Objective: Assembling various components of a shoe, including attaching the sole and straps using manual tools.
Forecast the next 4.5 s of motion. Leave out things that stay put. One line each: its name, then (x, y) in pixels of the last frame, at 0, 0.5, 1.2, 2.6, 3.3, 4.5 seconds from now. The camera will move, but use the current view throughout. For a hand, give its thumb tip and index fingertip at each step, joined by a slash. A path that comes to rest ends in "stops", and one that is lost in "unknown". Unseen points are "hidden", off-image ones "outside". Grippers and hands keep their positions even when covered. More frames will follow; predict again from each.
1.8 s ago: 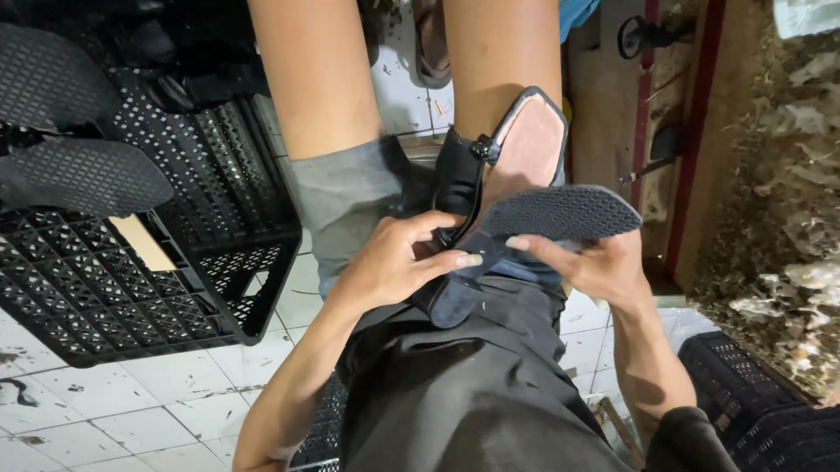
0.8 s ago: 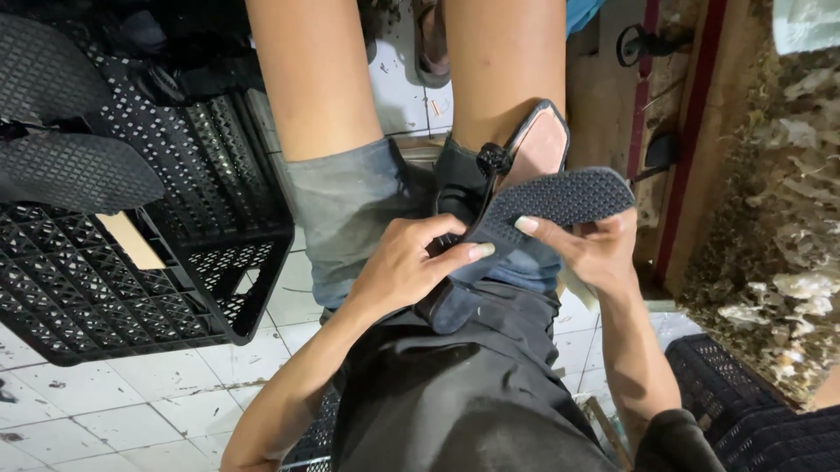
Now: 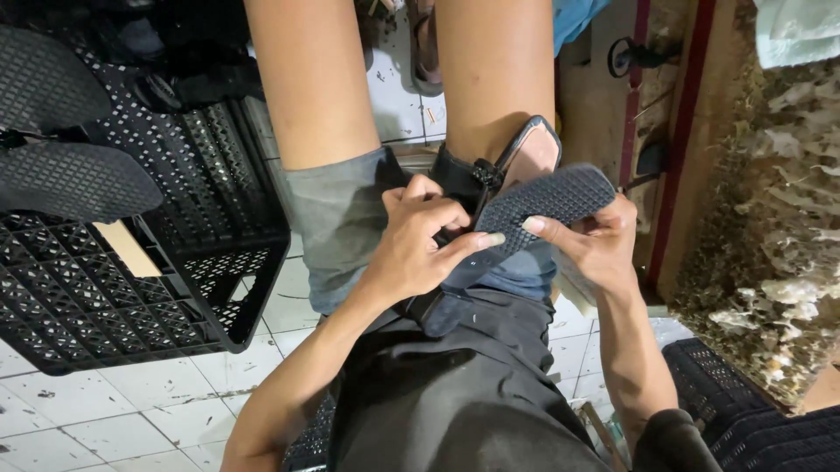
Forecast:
black heeled sandal with textured sole: (501, 229) (506, 234) (486, 262) (459, 279) (441, 310) (380, 247)
left hand: (493, 241)/(467, 232) (514, 237)/(484, 234) (469, 264)/(450, 210) (414, 281)/(405, 256) (417, 289)/(419, 259) (363, 218)/(358, 208)
right hand: (518, 212)/(536, 203) (550, 206)/(558, 183) (516, 263)/(538, 237) (498, 242)/(511, 234) (449, 283)/(450, 259) (386, 269)/(430, 238)

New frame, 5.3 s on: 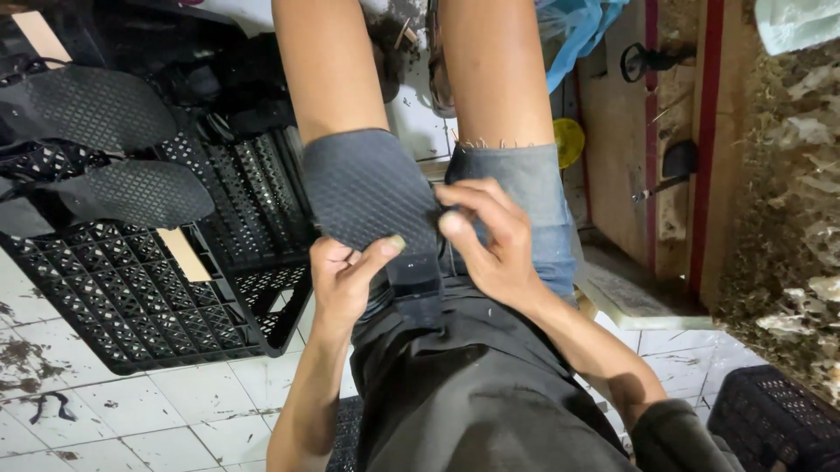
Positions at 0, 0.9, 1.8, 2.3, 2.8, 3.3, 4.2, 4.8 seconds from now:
black heeled sandal with textured sole: (385, 216) (374, 225) (381, 213) (340, 217) (307, 223) (311, 227) (541, 137) (548, 138)
left hand: (393, 248)/(391, 241) (408, 263)/(398, 254) (414, 264)/(399, 276) (378, 257)/(356, 225) (364, 268)/(343, 242) (374, 280)/(342, 249) (542, 304)/(460, 241) (508, 285)/(470, 233)
right hand: (444, 211)/(437, 198) (432, 263)/(454, 250) (446, 265)/(457, 247) (506, 285)/(475, 250) (449, 310)/(475, 242) (447, 319)/(470, 234) (545, 263)/(513, 215) (537, 264)/(522, 210)

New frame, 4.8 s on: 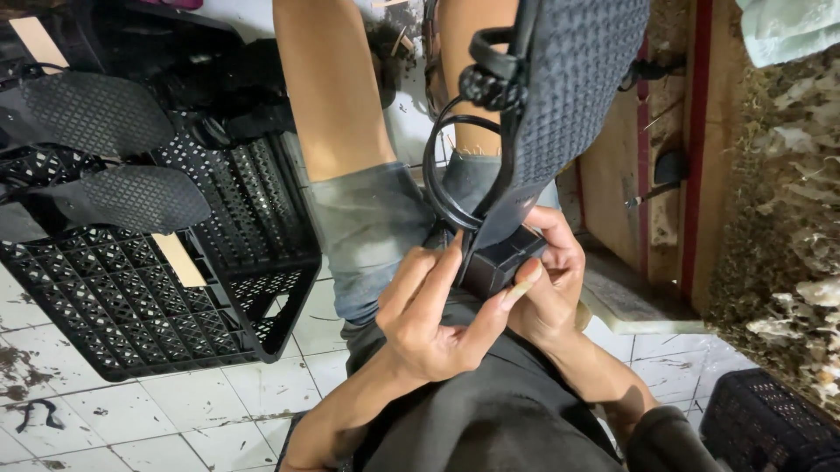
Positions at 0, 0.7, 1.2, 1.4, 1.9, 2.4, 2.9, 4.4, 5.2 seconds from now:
black heeled sandal with textured sole: (538, 144) (427, 158) (443, 158) (414, 177) (415, 196) (421, 220) (419, 182) (439, 196) (442, 198)
rusty cobbler's hammer: hidden hidden hidden hidden hidden hidden hidden (561, 168) (591, 160)
left hand: (500, 288)/(462, 237) (428, 252)/(426, 290) (435, 249)/(430, 277) (430, 239)/(398, 225) (415, 232)/(415, 230) (353, 235)/(366, 122) (409, 141)/(401, 85) (439, 206)/(413, 99) (440, 199)/(418, 107)
right hand: (529, 268)/(514, 215) (496, 262)/(488, 244) (485, 240)/(484, 256) (471, 246)/(471, 258) (448, 232)/(473, 241) (436, 159)/(433, 148) unknown

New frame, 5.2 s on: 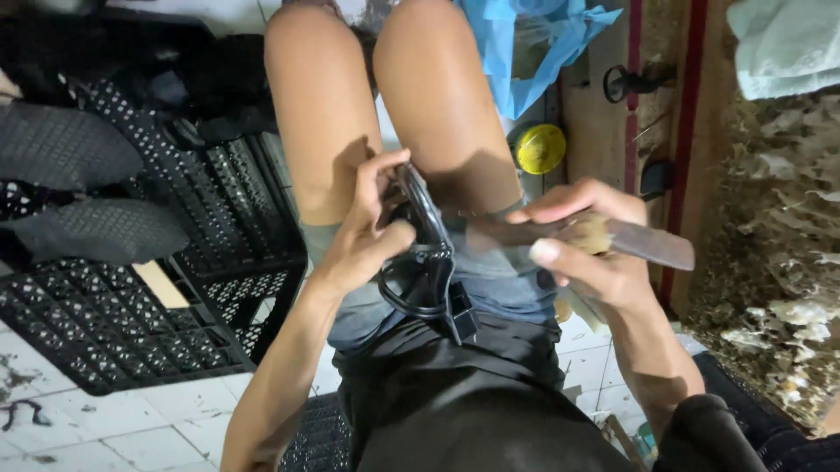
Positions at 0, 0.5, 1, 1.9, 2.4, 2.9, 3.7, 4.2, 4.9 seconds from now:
black heeled sandal with textured sole: (433, 252) (424, 293) (424, 364) (377, 365) (400, 385) (416, 391) (451, 417) (454, 295) (419, 236)
rusty cobbler's hammer: (584, 236) (611, 310) (636, 427) (584, 390) (607, 414) (632, 459) (586, 376) (570, 390) (578, 393)
left hand: (431, 253)/(406, 156) (436, 298)/(411, 225) (455, 423)/(429, 340) (405, 407)/(357, 312) (422, 405)/(386, 319) (448, 447)/(414, 355) (453, 433)/(459, 382) (532, 379)/(515, 310) (467, 332)/(433, 273)
right hand: (519, 249)/(525, 218) (514, 331)/(535, 293) (544, 442)/(548, 406) (534, 399)/(521, 367) (553, 415)/(544, 382) (563, 464)/(543, 427) (528, 403)/(519, 382) (507, 368)/(529, 345) (524, 390)/(531, 367)

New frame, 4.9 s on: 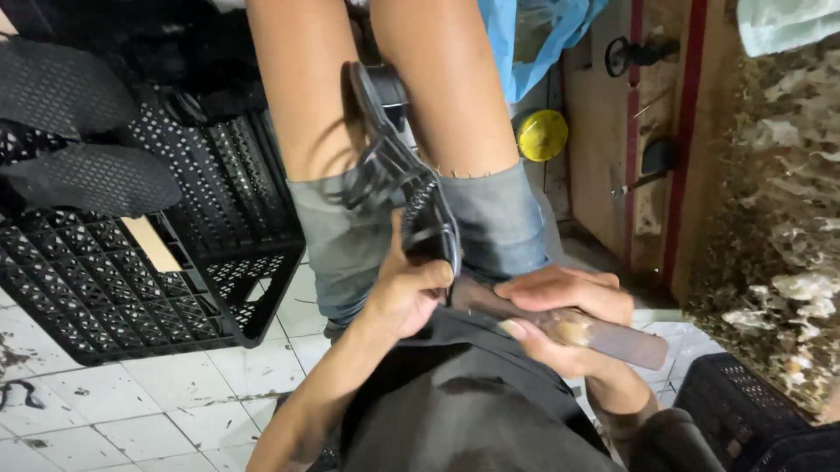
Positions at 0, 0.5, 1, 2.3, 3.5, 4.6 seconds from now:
rusty cobbler's hammer: (567, 326) (535, 233) (545, 254) (508, 277) (524, 232) (529, 245)
left hand: (459, 282)/(426, 224) (439, 264)/(421, 222) (431, 261)/(422, 206) (351, 200)/(375, 183) (421, 255)/(387, 135) (421, 258)/(383, 128)
right hand: (512, 325)/(519, 302) (483, 251)/(484, 233) (493, 269)/(496, 238) (451, 272)/(460, 252) (469, 247)/(475, 224) (477, 266)/(481, 242)

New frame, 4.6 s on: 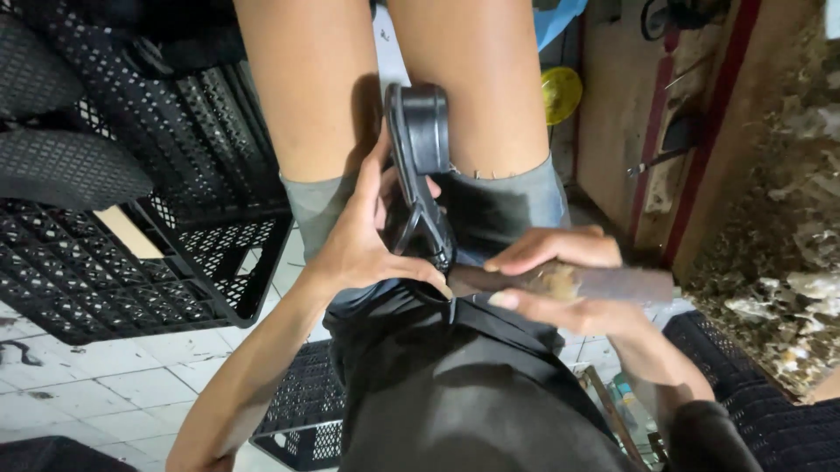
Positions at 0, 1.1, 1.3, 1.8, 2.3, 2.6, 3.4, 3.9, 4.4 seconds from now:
black heeled sandal with textured sole: (423, 203) (421, 213) (421, 211) (416, 195) (416, 197) (417, 193) (416, 190) (418, 184) (415, 224)
rusty cobbler's hammer: (558, 282) (565, 262) (567, 249) (540, 188) (562, 188) (537, 200) (528, 207) (517, 92) (658, 168)
left hand: (432, 287)/(383, 127) (422, 252)/(360, 82) (414, 239)/(385, 89) (411, 231)/(392, 91) (406, 222)/(393, 85) (413, 222)/(400, 95) (392, 114)/(397, 84) (379, 102)/(398, 83) (441, 226)/(399, 122)
right hand: (497, 301)/(503, 276) (505, 278)/(510, 250) (507, 264)/(514, 238) (474, 222)/(477, 191) (496, 213)/(499, 178) (465, 226)/(472, 195) (457, 193)/(472, 175) (451, 105)/(463, 66) (518, 177)/(531, 144)

